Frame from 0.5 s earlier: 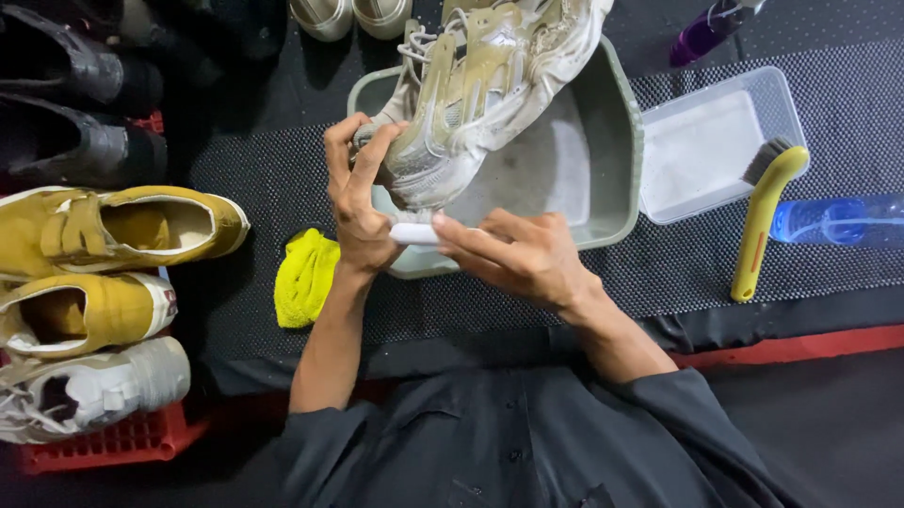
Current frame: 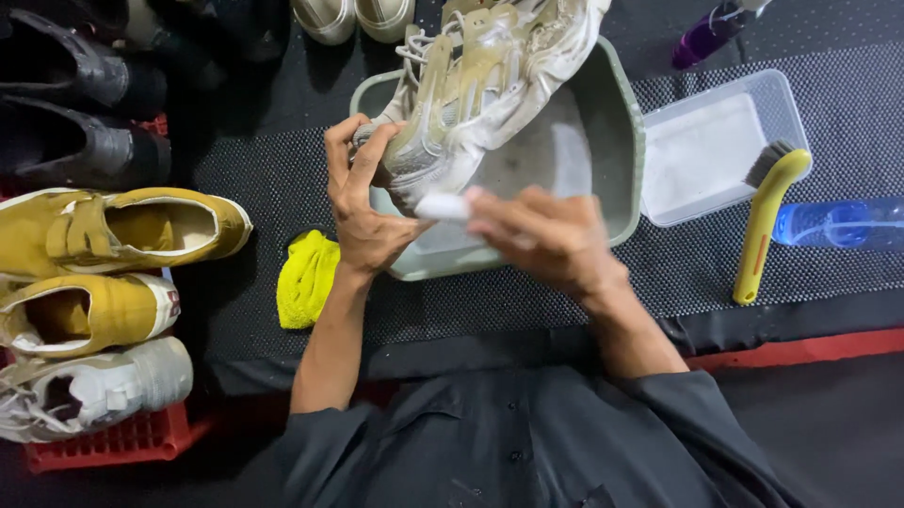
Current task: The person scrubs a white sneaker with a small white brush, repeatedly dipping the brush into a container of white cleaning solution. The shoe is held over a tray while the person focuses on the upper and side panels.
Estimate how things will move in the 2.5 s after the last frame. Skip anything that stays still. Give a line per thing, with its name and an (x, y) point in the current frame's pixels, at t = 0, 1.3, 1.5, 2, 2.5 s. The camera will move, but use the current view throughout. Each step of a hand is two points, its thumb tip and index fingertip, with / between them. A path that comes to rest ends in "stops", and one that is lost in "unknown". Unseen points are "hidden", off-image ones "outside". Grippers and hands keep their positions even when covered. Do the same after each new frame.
small white brush: (455, 209) (693, 170) (673, 170) (601, 127) (612, 85)
left hand: (451, 192)/(395, 125) (444, 198)/(402, 132) (441, 207)/(401, 128) (439, 195)/(400, 125) (432, 197)/(395, 121)
right hand: (485, 220)/(473, 202) (689, 177)/(699, 159) (679, 182)/(680, 165) (600, 147)/(610, 108) (607, 104)/(617, 75)

